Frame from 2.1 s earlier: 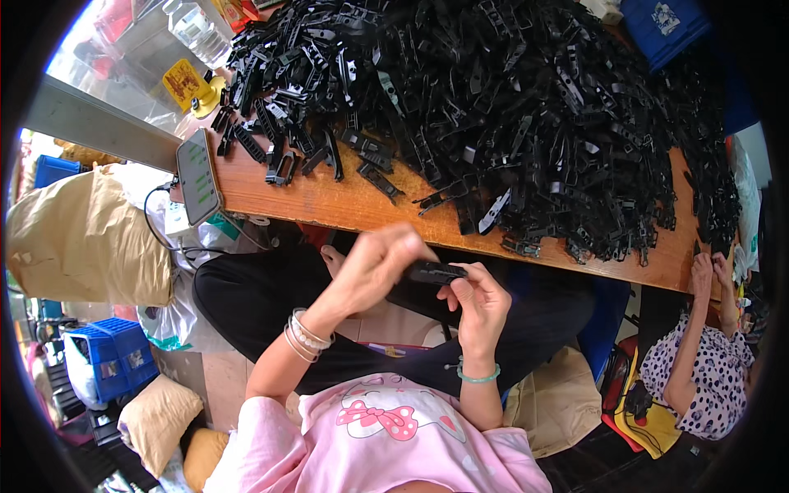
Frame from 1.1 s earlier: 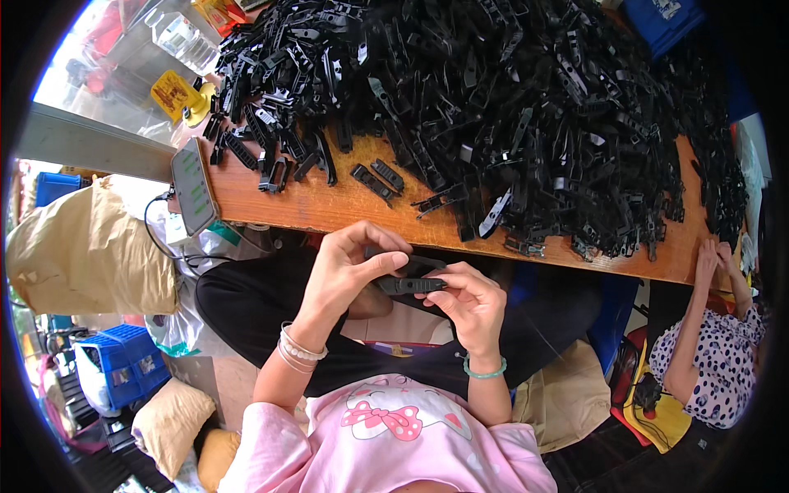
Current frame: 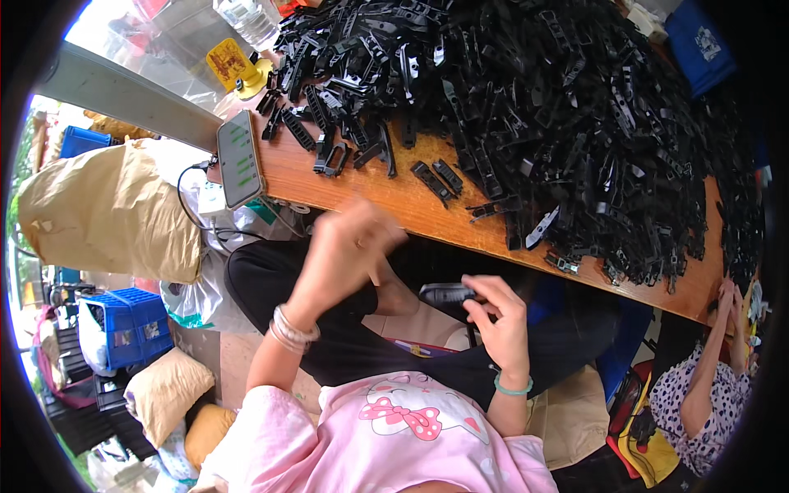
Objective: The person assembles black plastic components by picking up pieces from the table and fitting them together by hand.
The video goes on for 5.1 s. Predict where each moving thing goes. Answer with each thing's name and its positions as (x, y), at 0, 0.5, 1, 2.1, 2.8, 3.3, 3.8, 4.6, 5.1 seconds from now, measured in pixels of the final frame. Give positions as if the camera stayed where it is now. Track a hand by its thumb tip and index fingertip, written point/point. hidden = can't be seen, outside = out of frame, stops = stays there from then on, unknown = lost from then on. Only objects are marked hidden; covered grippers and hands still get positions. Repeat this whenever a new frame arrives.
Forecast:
black plastic U-shaped clip piece: (335, 159) (352, 168) (508, 298) (524, 317) (500, 271) (469, 281) (462, 287) (449, 302) (464, 297)
black plastic clip frame: hidden hidden hidden (528, 323) (501, 275) (480, 288) (473, 289) (459, 305) (468, 297)
black plastic clip lever: hidden hidden hidden (506, 228) (482, 251) (475, 283) (473, 287) (461, 308) (469, 297)
black plastic clip lever: (387, 150) (387, 150) (387, 150) (387, 150) (387, 150) (387, 150) (368, 139) (463, 288) (470, 292)
left hand: (393, 240)/(392, 225) (355, 183)/(343, 180) (491, 312)/(499, 273) (507, 284)/(503, 289) (458, 248)/(456, 254) (490, 299)/(481, 290) (395, 171)/(379, 171) (447, 320)/(454, 278) (406, 231)/(403, 216)
right hand: (465, 303)/(464, 280) (547, 280)/(553, 273) (578, 260)/(584, 237) (521, 329)/(534, 321) (509, 284)/(505, 279) (485, 297)/(493, 283) (489, 298)/(487, 283) (467, 309)/(481, 270) (478, 310)/(479, 291)

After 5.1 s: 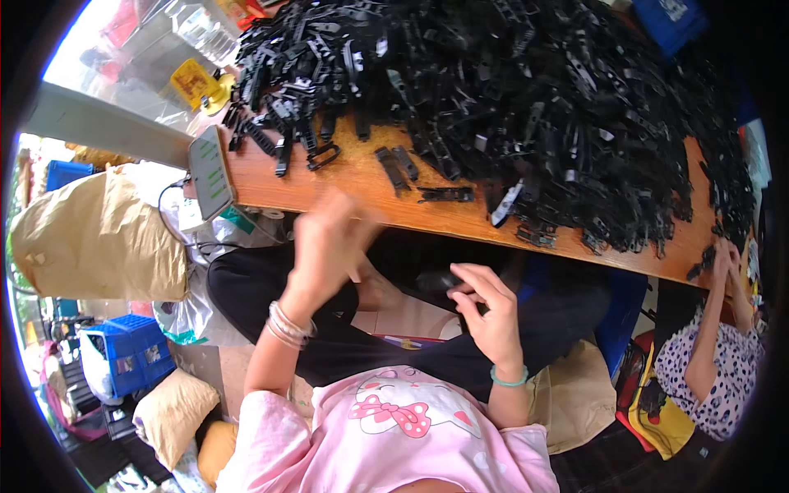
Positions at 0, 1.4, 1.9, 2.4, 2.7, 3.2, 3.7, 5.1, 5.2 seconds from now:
black plastic U-shaped clip piece: (323, 157) (508, 262) (494, 293) (499, 284) (519, 267) (497, 246) (486, 251) (437, 266) (435, 272)
black plastic clip frame: hidden (543, 248) (505, 285) (490, 294) (521, 273) (497, 252) (489, 257) (458, 270) (459, 273)
shiny black plastic clip lever: (507, 202) (507, 202) (507, 202) (507, 202) (496, 194) (467, 188) hidden hidden hidden
black plastic clip lever: hidden hidden hidden hidden hidden hidden (447, 181) (455, 266) (456, 271)
black plastic clip lever: (445, 194) (445, 194) (445, 194) (445, 194) (445, 194) (409, 190) hidden (403, 189) (403, 189)
left hand: (368, 224)/(364, 210) (505, 275)/(511, 235) (478, 283)/(500, 269) (486, 270)/(489, 263) (485, 228)/(487, 221) (454, 208)/(456, 201) (434, 202)/(442, 180) (465, 273)/(467, 266) (469, 284)/(469, 276)
right hand: (453, 295)/(450, 276) (552, 258)/(553, 254) (515, 286)/(516, 282) (483, 315)/(499, 291) (522, 285)/(528, 280) (504, 265)/(507, 259) (497, 265)/(497, 258) (473, 276)/(486, 266) (472, 279)/(485, 256)

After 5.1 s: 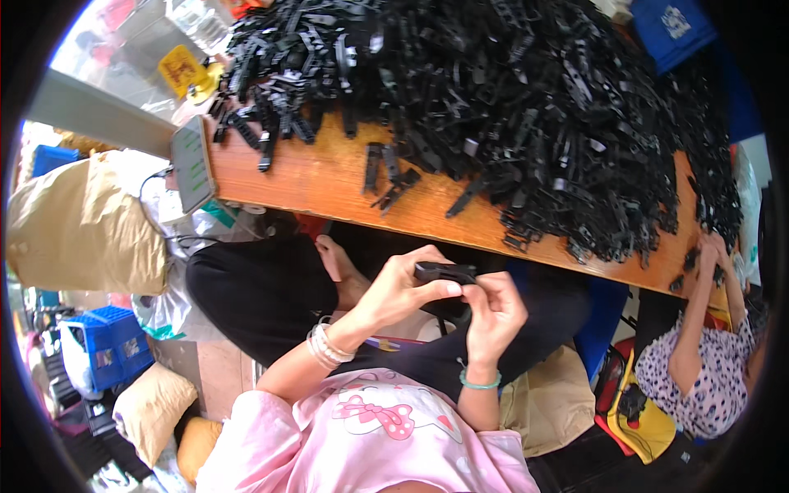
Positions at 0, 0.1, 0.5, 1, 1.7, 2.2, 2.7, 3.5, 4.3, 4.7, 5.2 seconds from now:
black plastic U-shaped clip piece: (428, 271) (429, 276) (430, 270) (401, 281) (390, 293) (410, 309) hidden hidden hidden hidden hidden
black plastic clip frame: (446, 275) (448, 278) (447, 271) (419, 281) (407, 295) (426, 308) hidden hidden hidden hidden hidden
black plastic clip lever: (444, 271) (445, 276) (446, 268) (418, 279) (407, 296) (426, 308) hidden hidden hidden hidden hidden
black plastic clip lever: (268, 150) (268, 150) (264, 150) (338, 223) (405, 270) (422, 302) hidden hidden hidden hidden hidden
black plastic U-shaped clip piece: hidden hidden hidden (274, 146) (274, 146) (274, 146) (269, 149) (443, 275) (465, 253) (433, 250) (434, 269)
black plastic clip frame: hidden hidden hidden hidden hidden hidden hidden (459, 280) (473, 259) (449, 259) (450, 278)
black plastic clip lever: (398, 189) (398, 189) (398, 189) (398, 189) (398, 189) (398, 189) (398, 189) (398, 189) (402, 186) (446, 256) (453, 273)
left hand: (454, 279)/(456, 271) (457, 290)/(457, 282) (282, 148)/(268, 147) (327, 208)/(337, 215) (397, 307)/(403, 257) (412, 328)/(422, 285) (278, 143)/(267, 144) (443, 288)/(451, 259) (387, 199)/(389, 190) (421, 261)/(430, 249) (462, 287)/(452, 280)
right hand: (461, 282)/(475, 272) (460, 284)/(474, 263) (463, 274)/(458, 263) (434, 284)/(433, 266) (419, 300)/(426, 281) (432, 305)/(437, 283) (480, 276)/(484, 267) (451, 289)/(456, 276) (483, 271)/(477, 267) (472, 263)/(461, 264) (456, 287)/(464, 270)

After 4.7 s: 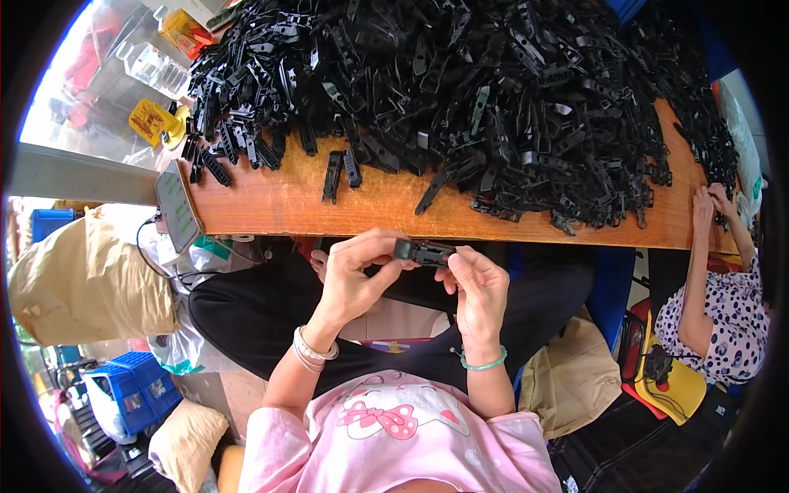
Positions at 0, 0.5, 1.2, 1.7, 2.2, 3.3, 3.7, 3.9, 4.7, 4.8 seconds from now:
black plastic U-shaped clip piece: (406, 249) (409, 268) (419, 271) (418, 270) (396, 273) (351, 288) (371, 286) (372, 285) (375, 302) hidden
black plastic clip frame: (428, 255) (431, 273) (435, 272) (436, 270) (414, 273) (372, 278) (395, 284) (402, 284) (390, 299) hidden
black plastic clip lever: (419, 253) (427, 269) (436, 271) (435, 269) (412, 272) (370, 279) (393, 286) (400, 286) (388, 300) hidden
black plastic clip lever: hidden hidden hidden hidden hidden (335, 265) (374, 244) (384, 260) (390, 296) hidden
left hand: (400, 262)/(406, 248) (442, 281)/(433, 275) (430, 207)/(413, 206) (309, 147)/(306, 142) (334, 145)/(340, 131) (344, 266)/(345, 245) (366, 263)/(377, 237) (386, 295)/(389, 252) (372, 251)/(368, 241) (360, 194)/(349, 192)
right hand: (451, 255)/(441, 257) (439, 282)/(444, 263) (445, 275)/(443, 259) (450, 274)/(445, 258) (429, 278)/(425, 262) (388, 278)/(382, 258) (406, 288)/(404, 268) (414, 289)/(416, 270) (403, 299)/(403, 276) (408, 282)/(412, 267)

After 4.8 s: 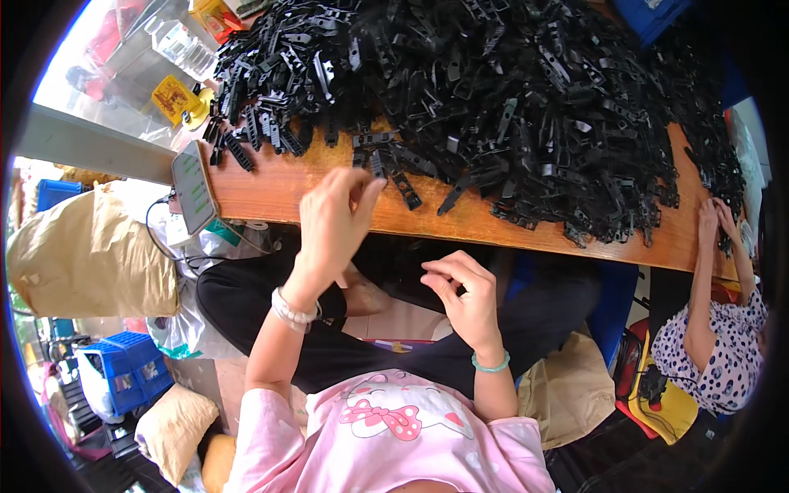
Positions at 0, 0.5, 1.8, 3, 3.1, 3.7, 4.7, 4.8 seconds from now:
black plastic U-shaped clip piece: hidden hidden (520, 249) (486, 276) (486, 277) hidden (453, 259) (453, 259)
black plastic clip frame: hidden hidden hidden (500, 279) (500, 278) (499, 275) (475, 265) (474, 265)
left hand: (381, 190)/(370, 188) (375, 176)/(362, 182) (524, 265)/(512, 266) (479, 290)/(487, 255) (478, 290)/(486, 254) (478, 280)/(487, 250) (450, 270)/(453, 257) (454, 274)/(457, 260)
right hand: (422, 281)/(426, 267) (525, 227)/(534, 217) (548, 235)/(560, 212) (494, 288)/(500, 275) (494, 288)/(500, 275) (496, 279)/(488, 281) (496, 267)/(487, 269) (490, 268)/(483, 271)

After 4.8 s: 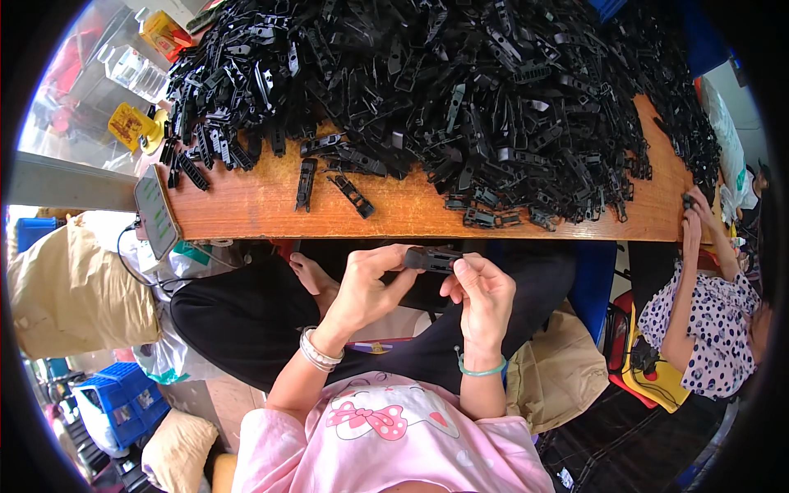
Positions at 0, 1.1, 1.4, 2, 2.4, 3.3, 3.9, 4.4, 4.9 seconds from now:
black plastic U-shaped clip piece: (415, 258) (378, 277) (366, 280) (358, 305) (370, 291) hidden hidden hidden hidden
black plastic clip frame: (438, 261) (396, 277) (385, 279) (378, 297) (391, 290) hidden hidden hidden hidden
black plastic clip lever: (432, 259) (394, 275) (385, 277) (378, 298) (391, 292) hidden hidden hidden hidden
black plastic clip lever: hidden (246, 159) (299, 207) (379, 266) (387, 272) hidden hidden hidden hidden
black plastic U-shaped clip piece: hidden hidden hidden hidden hidden hidden (225, 162) (407, 250) (439, 255)
black plastic clip frame: hidden hidden hidden hidden hidden hidden hidden (454, 204) (484, 236)
left hand: (418, 273)/(420, 259) (248, 176)/(252, 156) (268, 216)/(271, 213) (370, 274)/(375, 256) (379, 308)/(378, 265) (312, 250)/(305, 243) (234, 164)/(228, 170) (415, 266)/(405, 230) (440, 270)/(433, 240)
right hand: (455, 263)/(448, 267) (408, 281)/(404, 266) (399, 281)/(396, 262) (394, 300)/(390, 275) (400, 294)/(403, 258) (487, 221)/(490, 209) (458, 215)/(458, 202) (461, 213)/(462, 201) (475, 242)/(484, 222)

